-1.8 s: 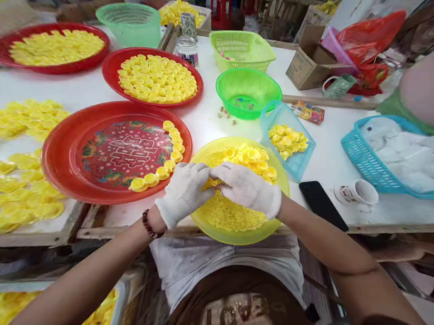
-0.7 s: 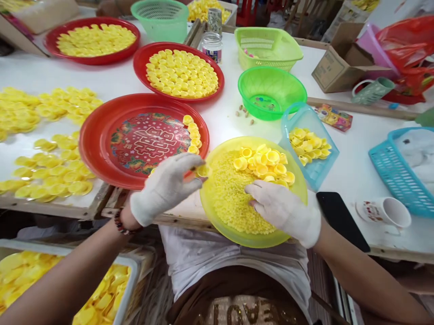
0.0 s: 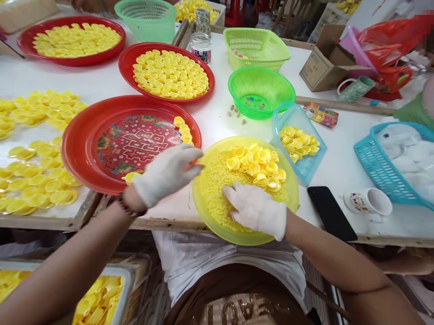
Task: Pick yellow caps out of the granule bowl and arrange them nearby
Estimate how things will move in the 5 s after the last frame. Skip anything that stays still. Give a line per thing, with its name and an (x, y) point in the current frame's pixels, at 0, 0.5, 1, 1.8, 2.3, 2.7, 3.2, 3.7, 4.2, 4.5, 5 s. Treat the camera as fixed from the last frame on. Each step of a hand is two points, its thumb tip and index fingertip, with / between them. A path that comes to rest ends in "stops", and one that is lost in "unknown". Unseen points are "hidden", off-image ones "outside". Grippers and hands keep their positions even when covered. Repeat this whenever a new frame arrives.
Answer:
yellow cap: hidden (220, 177) (219, 182) (224, 184) (115, 176) stops
yellow cap: hidden hidden hidden hidden hidden hidden (229, 180) (228, 181) (226, 186) (218, 183) (103, 169)
left hand: (199, 165)/(198, 161) (218, 180)/(221, 175) (209, 188)/(208, 171) (223, 190)/(223, 181) (112, 178)/(111, 175) (233, 179)/(234, 176) (228, 174)/(225, 181) (220, 186)/(216, 173) (224, 191)/(226, 184) (214, 187)/(217, 179) (109, 169)/(108, 165)
right hand: (231, 211)/(230, 199) (238, 198)/(236, 199) (235, 184)/(226, 184) (242, 183)/(233, 186) (244, 206)/(242, 209) (236, 215)/(235, 205) (242, 203)/(238, 203) (243, 188)/(236, 187) (240, 191)/(231, 187) (252, 197)/(248, 200) (258, 191)/(258, 192)

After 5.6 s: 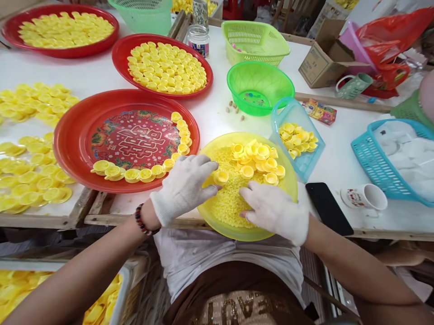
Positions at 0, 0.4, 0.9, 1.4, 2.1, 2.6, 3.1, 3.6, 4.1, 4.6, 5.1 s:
yellow cap: (221, 176) (222, 176) (222, 176) (224, 179) (143, 167) (92, 160) stops
yellow cap: hidden hidden hidden hidden (215, 176) (219, 175) (218, 173) (220, 174) (156, 153) (91, 148) (90, 147)
left hand: (216, 185)/(214, 171) (207, 181)/(208, 168) (212, 182)/(213, 170) (222, 185)/(224, 176) unknown
right hand: (241, 209)/(245, 200) (240, 198)/(234, 199) (242, 187)/(238, 188) (237, 183)/(230, 186) (229, 182)/(224, 185) (238, 205)/(234, 202) (231, 176)/(220, 173) (241, 192)/(238, 197) (257, 165)/(256, 157) (261, 158)/(261, 155) (229, 185)/(223, 176)

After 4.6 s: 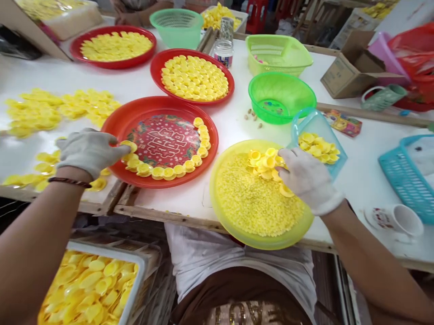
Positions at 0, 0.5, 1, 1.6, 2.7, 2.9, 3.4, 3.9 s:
yellow cap: hidden (239, 183) (241, 183) (241, 185) (161, 135) (147, 127) (189, 117) (213, 156)
left hand: (137, 146)/(119, 149) (230, 182)/(231, 172) (235, 191)/(238, 180) (236, 191)/(236, 179) unknown
right hand: (279, 166)/(279, 163) (246, 190)/(241, 181) (254, 207)/(248, 204) (265, 198)/(259, 198) (259, 204)/(259, 200) (259, 204)/(258, 200) (268, 208)/(266, 206) (257, 204)/(258, 202)

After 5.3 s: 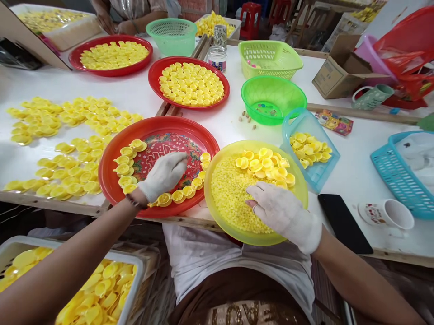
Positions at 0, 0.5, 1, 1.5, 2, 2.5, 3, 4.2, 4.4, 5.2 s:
yellow cap: hidden hidden (234, 183) (236, 185) (240, 183) (202, 139) (207, 148) stops
yellow cap: hidden hidden hidden hidden hidden (250, 156) (234, 174) (209, 140) (196, 138) (202, 141)
left hand: (186, 164)/(189, 166) (239, 164)/(234, 158) (232, 190)/(233, 181) (233, 191)/(230, 178) (241, 187)/(238, 180) (209, 145)/(203, 146) unknown
right hand: (251, 201)/(252, 201) (248, 197)/(242, 182) (251, 192)/(247, 194) (259, 190)/(251, 191) (252, 191)/(252, 190) (264, 165)/(258, 166) (247, 191)/(247, 184) (250, 186)/(249, 187) (255, 161)/(249, 162) (249, 205)/(249, 195)

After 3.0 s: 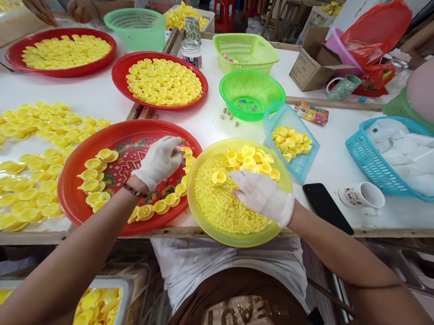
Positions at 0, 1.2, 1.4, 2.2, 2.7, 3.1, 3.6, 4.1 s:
yellow cap: (219, 177) (188, 144) (175, 143) (182, 145) stops
yellow cap: hidden hidden hidden (218, 177) (221, 180) (221, 181) (201, 162) (171, 139)
right hand: (234, 192)/(233, 186) (236, 188)/(236, 188) (240, 161)/(234, 162) (237, 207)/(236, 196) (230, 182)/(218, 176) (234, 192)/(230, 194) (241, 186)/(240, 189) (223, 173)/(222, 176)

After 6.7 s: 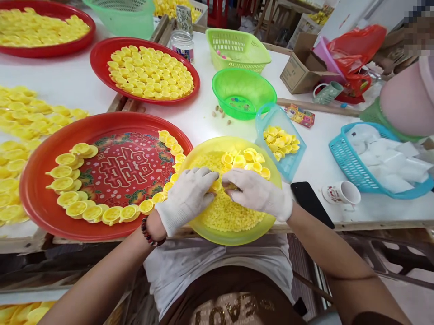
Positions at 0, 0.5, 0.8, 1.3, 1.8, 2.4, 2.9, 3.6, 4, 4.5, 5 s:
yellow cap: (218, 183) (217, 185) (222, 183) (149, 137) (152, 130) stops
yellow cap: hidden hidden hidden (224, 168) (215, 186) (214, 187) (219, 185) (212, 179) (215, 183) (129, 126) hidden
left hand: (211, 191)/(216, 181) (214, 192)/(212, 182) (217, 189)/(219, 179) (154, 145)/(148, 138) (152, 134)/(149, 130) (201, 179)/(204, 175) (217, 190)/(217, 183) (212, 183)/(209, 179) (214, 189)/(216, 179) (141, 127)/(137, 127) (160, 138)/(159, 134)
right hand: (230, 189)/(225, 192) (233, 208)/(236, 205) (237, 191)/(238, 192) (231, 169)/(229, 171) (231, 213)/(235, 202) (225, 187)/(219, 188) (233, 205)/(234, 201) (223, 203)/(225, 188) (231, 187)/(224, 190) (227, 159)/(226, 162) (219, 187)/(217, 189)

